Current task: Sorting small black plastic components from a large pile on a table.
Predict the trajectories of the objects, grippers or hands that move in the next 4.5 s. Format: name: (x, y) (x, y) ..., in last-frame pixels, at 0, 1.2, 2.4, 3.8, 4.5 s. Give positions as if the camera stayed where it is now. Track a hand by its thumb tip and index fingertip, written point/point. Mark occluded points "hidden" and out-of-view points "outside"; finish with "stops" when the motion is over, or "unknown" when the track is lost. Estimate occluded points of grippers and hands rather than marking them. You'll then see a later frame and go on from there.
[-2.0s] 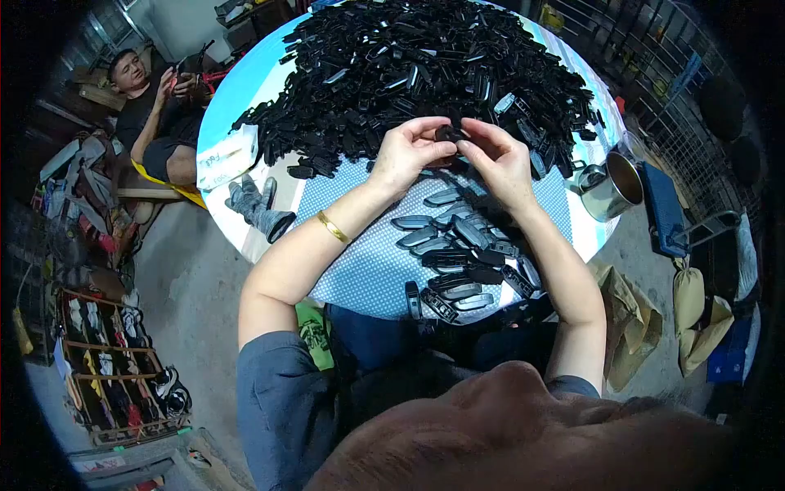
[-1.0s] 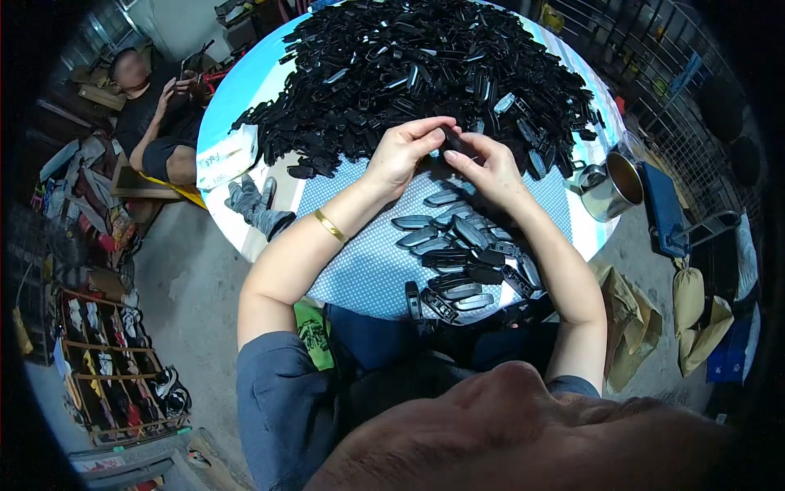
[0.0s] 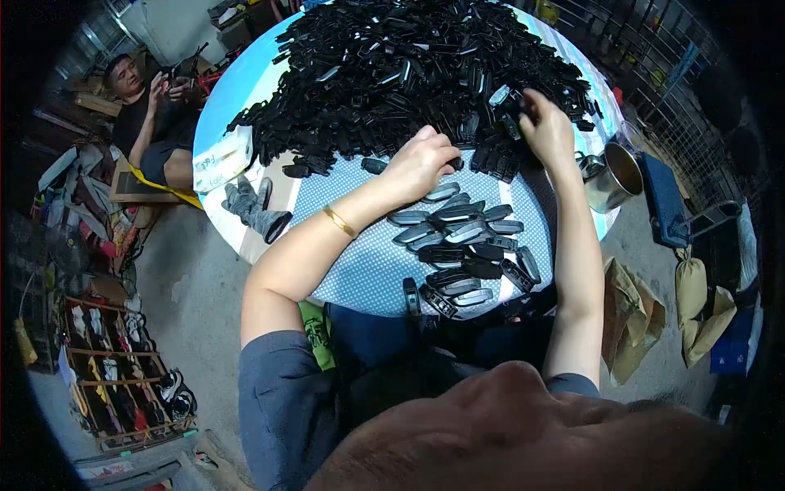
black plastic clip: (455, 162) (452, 130) (445, 207) hidden hidden
black plastic clip: hidden hidden hidden (442, 172) (425, 135)
left hand: (449, 171)/(457, 154) (448, 139)/(451, 123) (462, 195)/(459, 193) (440, 185)/(439, 165) (426, 140)/(426, 130)
right hand: (521, 117)/(524, 95) (455, 135)/(463, 125) (509, 148)/(523, 148) (480, 105)/(485, 92) (439, 145)/(440, 127)

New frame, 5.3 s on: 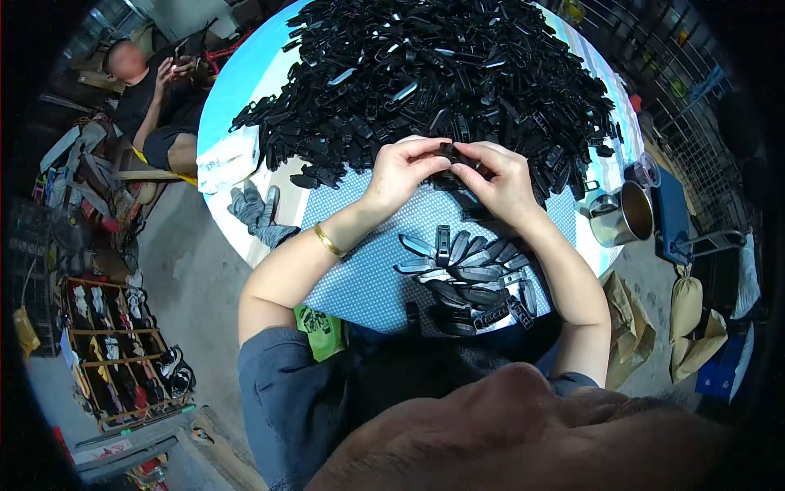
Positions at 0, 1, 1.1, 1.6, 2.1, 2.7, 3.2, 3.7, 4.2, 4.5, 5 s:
black plastic clip: (451, 152) (449, 234) (450, 240) (439, 240) stops
black plastic clip: hidden hidden hidden (457, 180) (453, 155) (454, 156) (459, 164) (438, 226) stops
black plastic clip: hidden hidden hidden hidden hidden hidden hidden hidden (451, 152) (461, 174) (449, 157)
black slotted plastic piece: (477, 214) (477, 214) (477, 214) (477, 214) (477, 214) (475, 211) (474, 208) (473, 205) (467, 169) hidden hidden
left hand: (440, 162)/(447, 144) (458, 222)/(454, 210) (464, 229)/(450, 220) (448, 196)/(454, 176) (446, 160)/(448, 138) (440, 151)/(443, 127) (441, 156)/(455, 145) (450, 220)/(446, 207) (447, 163)/(452, 147) (459, 177)/(466, 160) (444, 157)/(452, 146)
right hand: (454, 170)/(455, 146) (517, 153)/(514, 149) (515, 171)/(510, 158) (513, 151)/(506, 132) (465, 158)/(462, 158) (453, 167)/(459, 153) (451, 182)/(457, 168) (480, 208)/(477, 190) (466, 158)/(468, 150) (500, 127)/(510, 112) (460, 166)/(458, 148)

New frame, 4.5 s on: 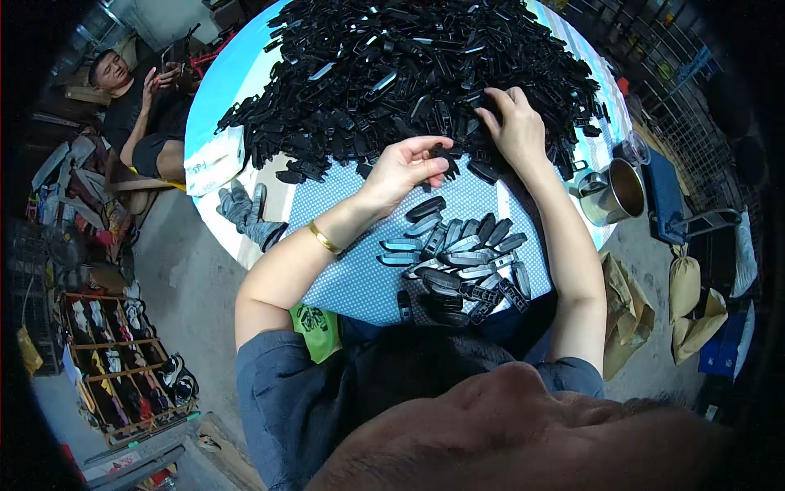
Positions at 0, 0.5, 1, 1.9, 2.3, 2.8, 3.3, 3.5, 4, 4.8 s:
black plastic clip: (444, 160) (430, 143) (432, 138) (436, 165) hidden hidden hidden hidden hidden hidden
black plastic clip: hidden hidden hidden hidden (433, 164) (426, 144) (436, 138) (430, 138) (438, 144) (425, 215)
left hand: (441, 162)/(448, 145) (425, 143)/(433, 132) (423, 146)/(423, 125) (438, 162)/(445, 140) (436, 174)/(435, 156) (416, 129)/(434, 124) (422, 140)/(433, 124) (420, 140)/(426, 122) (424, 140)/(432, 121) (454, 195)/(460, 185)
right hand: (481, 111)/(491, 95) (442, 151)/(438, 133) (438, 156)/(437, 129) (462, 145)/(460, 135) (488, 110)/(495, 107) (443, 158)/(435, 135) (443, 152)/(441, 128) (439, 156)/(438, 130) (431, 162)/(439, 137) (482, 119)/(477, 105)

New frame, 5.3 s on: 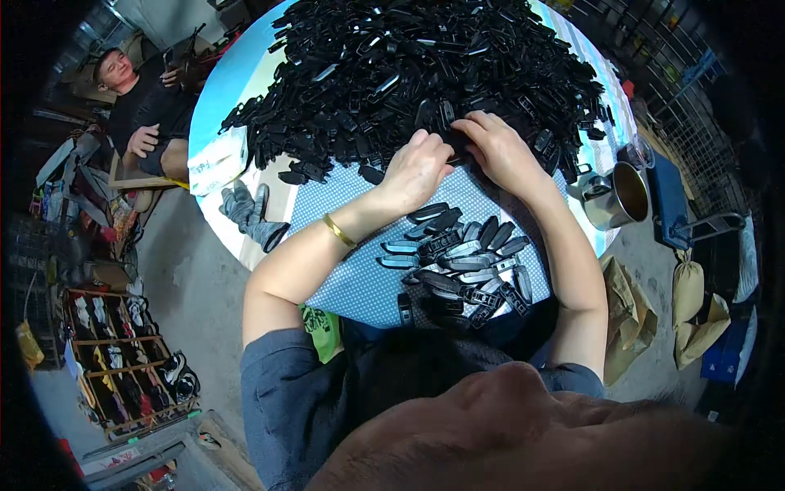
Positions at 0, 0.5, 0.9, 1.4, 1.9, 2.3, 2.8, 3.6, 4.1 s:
black plastic clip: (454, 147) (436, 140) (438, 142) (448, 145) (444, 150) (444, 161) (439, 169) (427, 211) (427, 211)
black plastic clip: hidden hidden hidden hidden hidden hidden hidden (419, 169) (436, 149)
left hand: (447, 169)/(449, 155) (426, 140)/(433, 134) (428, 146)/(436, 133) (427, 138)/(439, 124) (425, 139)/(439, 130) (437, 151)/(435, 127) (441, 159)/(443, 127) (408, 168)/(424, 160) (431, 162)/(437, 143)
right hand: (471, 147)/(459, 128) (453, 147)/(450, 124) (444, 155)/(445, 130) (439, 162)/(444, 144) (434, 169)/(441, 152) (438, 174)/(440, 147) (437, 177)/(432, 149) (480, 84)/(455, 59) (462, 146)/(453, 126)

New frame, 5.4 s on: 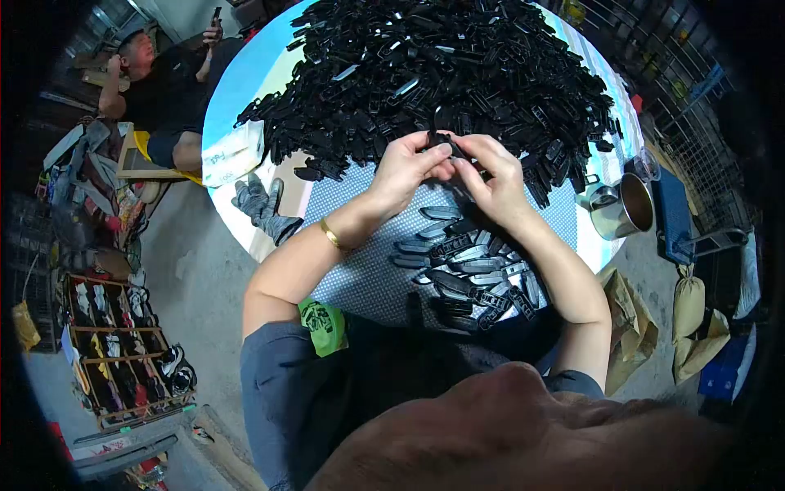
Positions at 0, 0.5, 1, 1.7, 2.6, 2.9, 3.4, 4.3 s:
black plastic clip: (443, 144) (451, 144) (462, 151) (476, 233) hidden hidden hidden hidden
black plastic clip: hidden hidden hidden hidden (441, 148) (437, 158) (452, 148) (454, 167)
left hand: (446, 150)/(453, 143) (447, 157)/(453, 137) (441, 146)/(453, 132) (476, 247)/(494, 226) (434, 142)/(442, 136) (433, 146)/(443, 137) (442, 159)/(450, 142) (453, 163)/(458, 146)
right hand: (462, 159)/(458, 138) (459, 161)/(461, 138) (451, 167)/(456, 144) (480, 120)/(478, 103) (472, 155)/(462, 139) (458, 170)/(446, 154) (467, 156)/(458, 142) (485, 175)/(484, 164)

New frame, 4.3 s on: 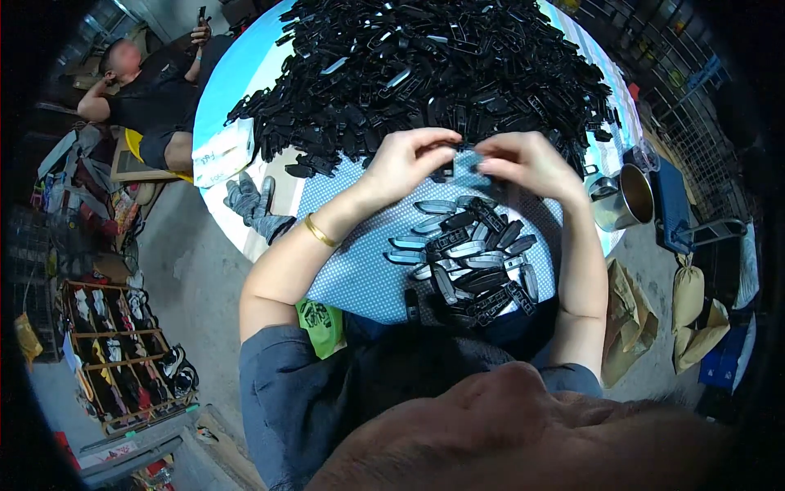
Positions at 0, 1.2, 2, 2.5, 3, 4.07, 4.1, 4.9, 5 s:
black plastic clip: hidden (440, 155) (452, 142) (445, 134) (444, 143) hidden hidden hidden hidden
black plastic clip: hidden hidden hidden hidden hidden (434, 158) (438, 159) (456, 149) (451, 150)
left hand: (447, 156)/(452, 138) (452, 180)/(441, 173) (440, 147)/(443, 125) (428, 132)/(431, 109) (431, 134)/(445, 128) (445, 159)/(436, 145) (450, 166)/(437, 146) (452, 162)/(448, 142) (451, 162)/(448, 140)
right hand: (481, 168)/(480, 155) (427, 122)/(426, 96) (455, 135)/(450, 132) (444, 148)/(447, 137) (437, 161)/(449, 148) (456, 139)/(444, 128) (448, 132)/(441, 122) (465, 148)/(462, 143) (462, 153)/(461, 148)

